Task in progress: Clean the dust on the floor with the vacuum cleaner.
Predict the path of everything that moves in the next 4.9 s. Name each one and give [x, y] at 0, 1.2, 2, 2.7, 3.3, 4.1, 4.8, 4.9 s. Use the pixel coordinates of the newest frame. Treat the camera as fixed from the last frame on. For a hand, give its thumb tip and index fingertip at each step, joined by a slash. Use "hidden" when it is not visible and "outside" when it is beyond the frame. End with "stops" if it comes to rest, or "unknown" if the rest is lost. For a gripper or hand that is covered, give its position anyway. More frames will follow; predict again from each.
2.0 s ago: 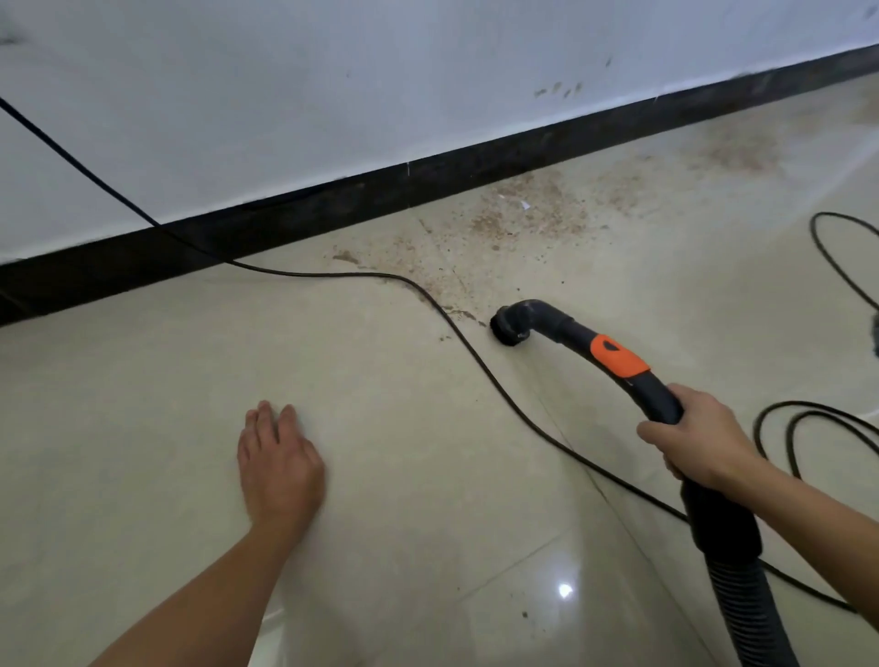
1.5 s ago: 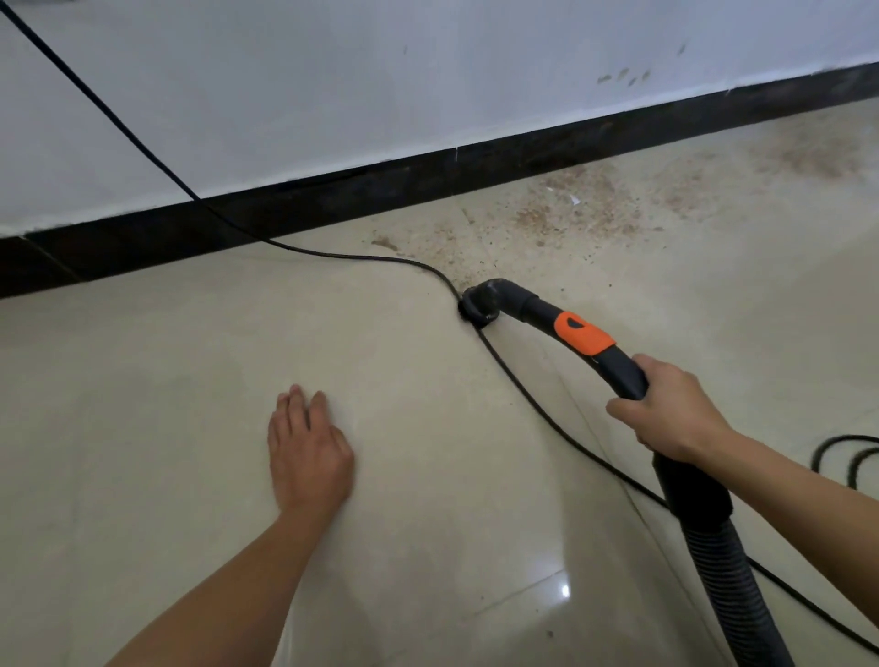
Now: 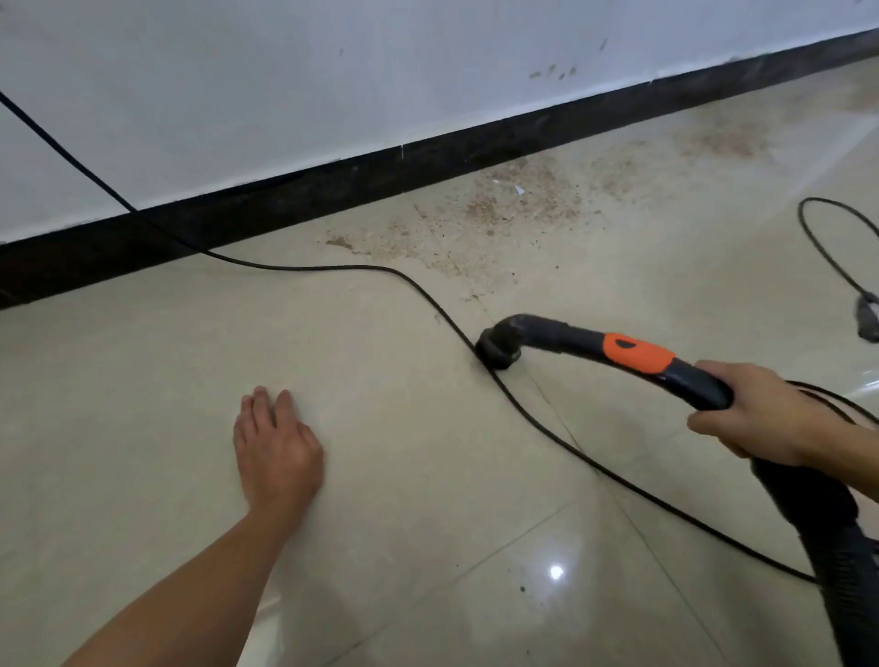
black vacuum hose handle with orange panel and brush nozzle: [640, 355] [725, 376] [574, 350] [651, 372] [474, 298] [403, 226] [466, 282] [494, 290]
right hand: [700, 426]/[701, 410] [772, 465]/[778, 449] [603, 422]/[610, 407] [706, 450]/[706, 434] [512, 355]/[515, 343] [423, 282]/[430, 271] [499, 339]/[505, 327] [528, 353]/[532, 342]

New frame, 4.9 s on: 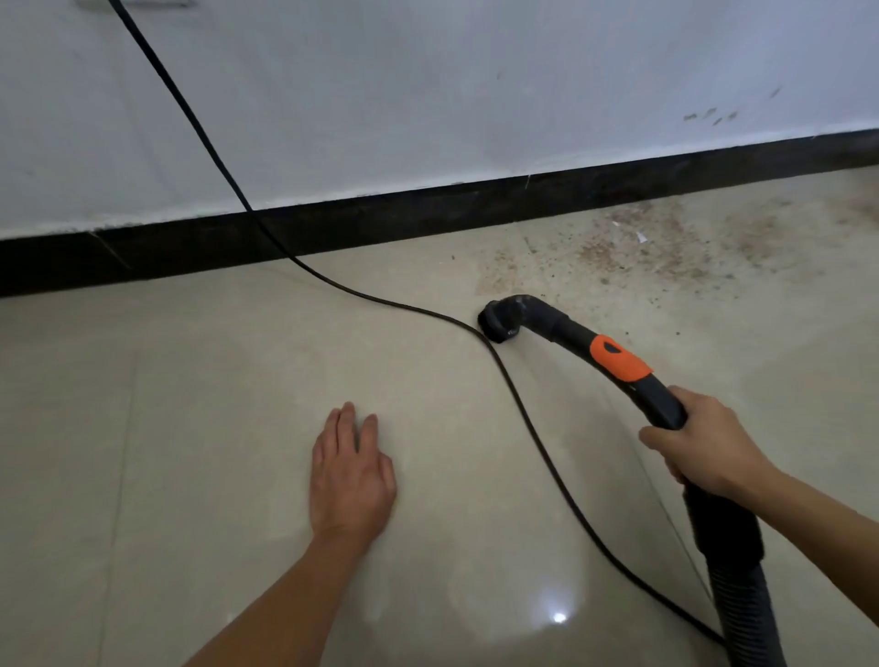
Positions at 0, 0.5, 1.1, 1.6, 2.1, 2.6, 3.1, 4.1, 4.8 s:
black vacuum hose handle with orange panel and brush nozzle: [621, 359] [587, 273] [576, 278] [605, 311] [462, 270] [598, 313] [801, 469] [649, 335] [576, 260]
left hand: [377, 457]/[368, 438] [377, 456]/[367, 435] [377, 457]/[369, 435] [381, 460]/[368, 441] [380, 458]/[369, 434] [381, 459]/[370, 439] [439, 424]/[428, 401] [467, 404]/[452, 371] [468, 402]/[450, 374]
right hand: [651, 440]/[661, 430] [594, 341]/[605, 329] [609, 342]/[616, 329] [627, 380]/[636, 371] [483, 329]/[493, 313] [628, 379]/[645, 363] [802, 567]/[826, 566] [646, 404]/[660, 397] [579, 321]/[595, 309]

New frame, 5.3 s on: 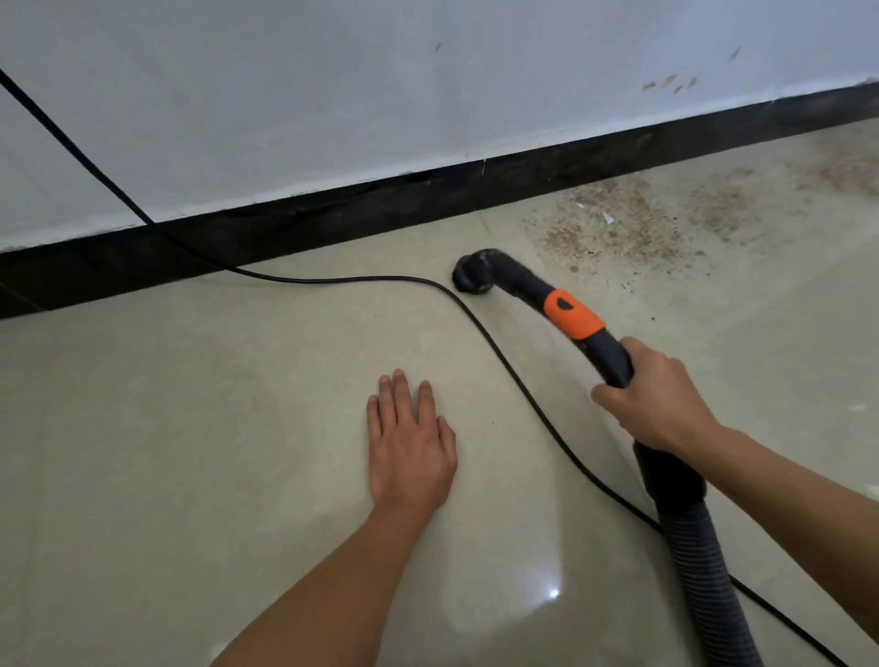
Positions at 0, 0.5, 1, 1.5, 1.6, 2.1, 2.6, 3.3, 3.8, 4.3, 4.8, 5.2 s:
black vacuum hose handle with orange panel and brush nozzle: [574, 316] [765, 421] [744, 359] [640, 220] [625, 220] [590, 221] [630, 223] [675, 234] [714, 285] [716, 355] [649, 223] [653, 252]
left hand: [436, 419]/[418, 388] [437, 422]/[415, 392] [475, 391]/[444, 359] [474, 392]/[444, 361] [475, 391]/[444, 360] [473, 380]/[459, 337] [508, 337]/[460, 321] [499, 344]/[471, 318] [498, 350]/[476, 317] [500, 362]/[499, 322] [499, 366]/[500, 323] [500, 366]/[493, 339]
right hand: [600, 392]/[614, 376] [773, 484]/[788, 482] [740, 406]/[745, 417] [634, 252]/[642, 266] [622, 255]/[635, 266] [591, 260]/[611, 267] [632, 271]/[647, 266] [686, 293]/[696, 278] [738, 350]/[745, 332] [751, 427]/[755, 398] [653, 278]/[671, 265] [665, 311]/[679, 295]

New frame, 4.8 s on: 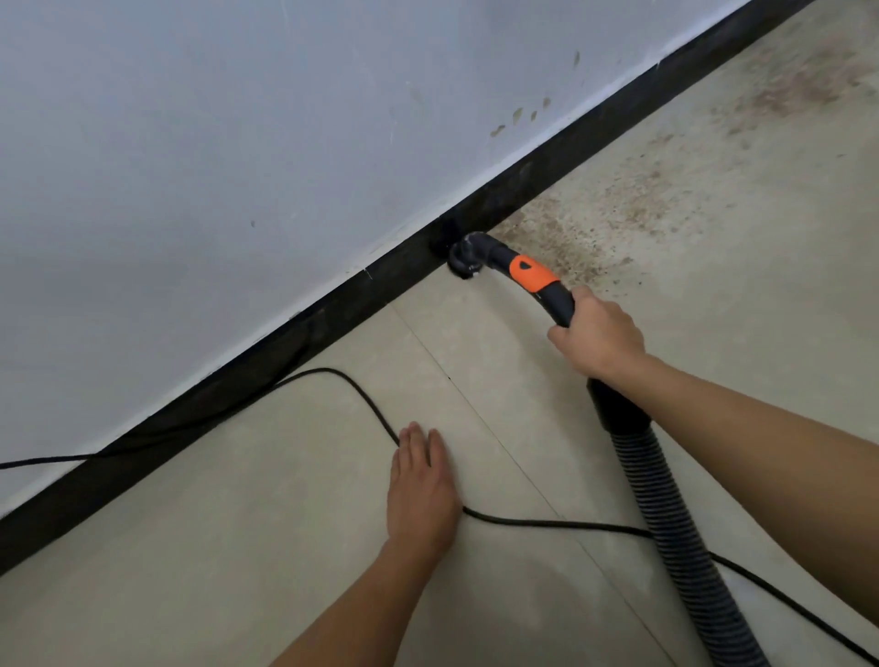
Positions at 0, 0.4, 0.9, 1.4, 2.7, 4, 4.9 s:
black vacuum hose handle with orange panel and brush nozzle: [534, 275] [544, 308] [762, 427] [656, 289] [621, 261] [524, 294] [792, 329]
left hand: [432, 471]/[426, 423] [434, 469]/[428, 437] [482, 394]/[459, 370] [480, 398]/[454, 372] [480, 398]/[455, 373] [481, 398]/[455, 373] [506, 382]/[485, 345]
right hand: [559, 329]/[573, 309] [576, 365]/[586, 344] [789, 527]/[798, 497] [674, 358]/[688, 343] [666, 319]/[669, 303] [562, 347]/[565, 327] [807, 415]/[837, 409]

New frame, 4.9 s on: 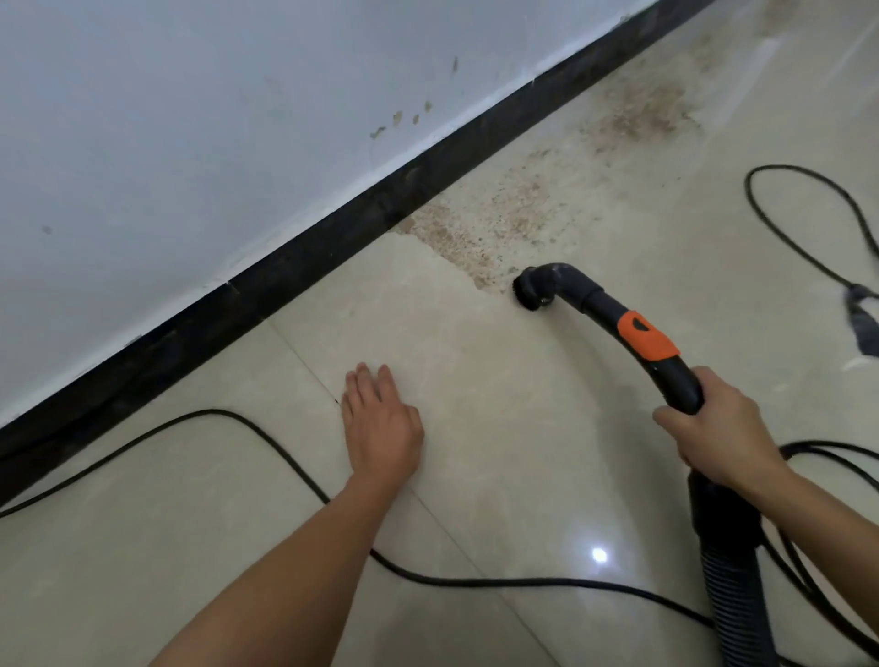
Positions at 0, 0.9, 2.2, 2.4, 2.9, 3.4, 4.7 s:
black vacuum hose handle with orange panel and brush nozzle: [648, 337] [489, 239] [605, 269] [619, 313] [530, 287] [468, 279] [584, 208]
left hand: [398, 401]/[375, 363] [399, 393]/[372, 366] [397, 394]/[371, 366] [398, 395]/[371, 367] [399, 393]/[371, 364] [398, 393]/[372, 364] [435, 294]/[411, 278]
right hand: [662, 414]/[684, 408] [510, 296]/[518, 282] [636, 340]/[640, 324] [654, 386]/[657, 367] [557, 351]/[566, 330] [495, 337]/[503, 316] [599, 266]/[609, 253]

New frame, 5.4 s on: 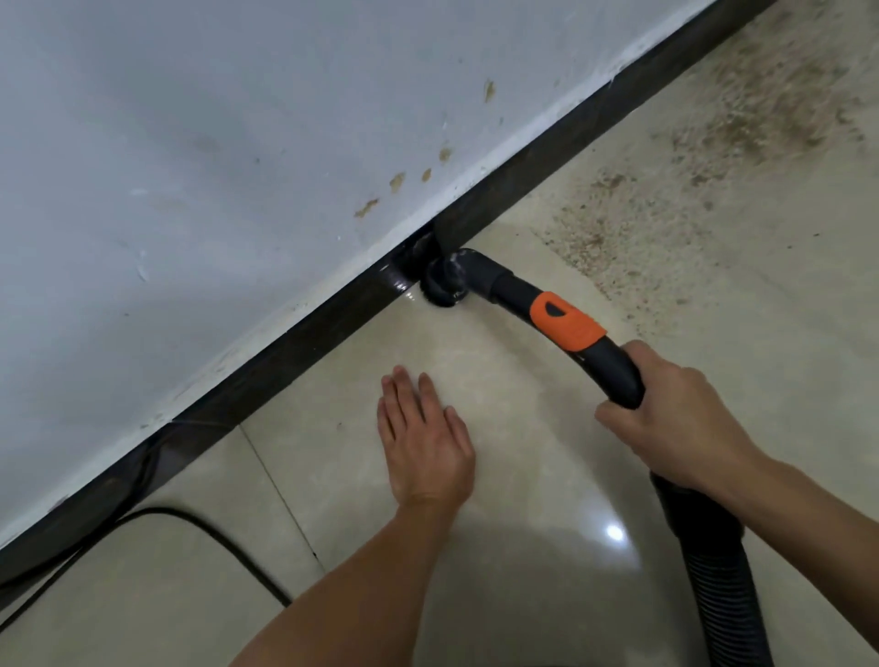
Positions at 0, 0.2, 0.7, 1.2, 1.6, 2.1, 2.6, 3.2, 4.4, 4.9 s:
black vacuum hose handle with orange panel and brush nozzle: [567, 323] [535, 352] [683, 335] [756, 409] [594, 369] outside [801, 302] [681, 231] [874, 380] outside
left hand: [445, 408]/[418, 381] [445, 411]/[419, 385] [445, 416]/[421, 387] [446, 415]/[421, 386] [454, 465]/[434, 416] [547, 446]/[520, 398] [534, 448]/[513, 399] [531, 451]/[510, 407] [537, 455]/[514, 401] [537, 450]/[514, 400]
right hand: [605, 405]/[621, 381] [584, 430]/[596, 406] [738, 438]/[750, 415] [801, 528]/[811, 513] [629, 448]/[651, 423] outside [807, 391]/[828, 371] [699, 313]/[713, 290] outside outside

